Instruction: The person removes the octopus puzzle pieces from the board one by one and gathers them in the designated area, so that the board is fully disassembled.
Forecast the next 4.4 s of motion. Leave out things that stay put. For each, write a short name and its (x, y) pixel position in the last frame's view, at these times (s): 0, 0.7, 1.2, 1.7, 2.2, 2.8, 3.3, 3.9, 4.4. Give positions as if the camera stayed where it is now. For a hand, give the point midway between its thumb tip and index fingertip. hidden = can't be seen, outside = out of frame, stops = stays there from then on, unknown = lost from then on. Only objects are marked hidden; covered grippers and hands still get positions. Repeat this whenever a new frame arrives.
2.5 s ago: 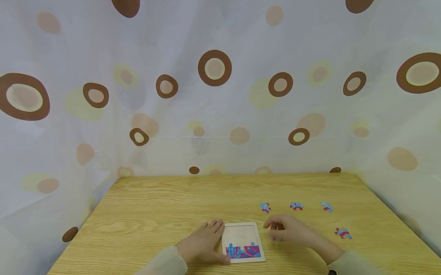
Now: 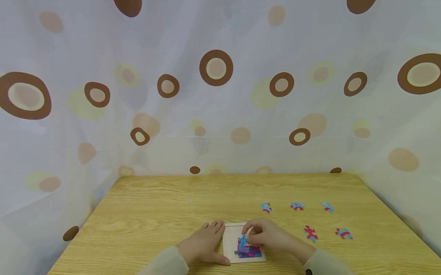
blue and purple corner puzzle piece: (243, 244) (287, 266) (287, 270) stops
right hand: (249, 233) (290, 253) (292, 258) (281, 247) (257, 242) (248, 244) (249, 246) (249, 242) (252, 239)

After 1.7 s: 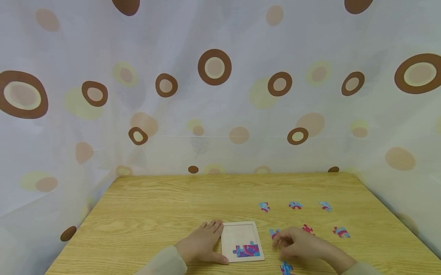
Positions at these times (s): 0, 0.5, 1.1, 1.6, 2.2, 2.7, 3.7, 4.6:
purple, blue and pink edge puzzle piece: (242, 251) (242, 251) (241, 251) (241, 251) (242, 250) (243, 248) (314, 261) (322, 267)
right hand: (279, 246) (255, 241) (246, 244) (247, 245) (247, 241) (250, 239) (318, 250) (317, 244)

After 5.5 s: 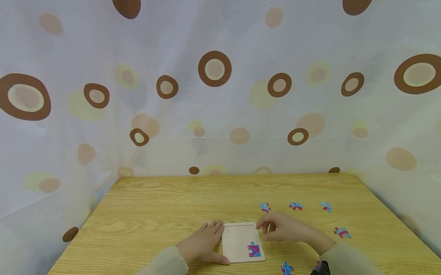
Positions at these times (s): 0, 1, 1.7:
right hand: (264, 230) (257, 242) unknown

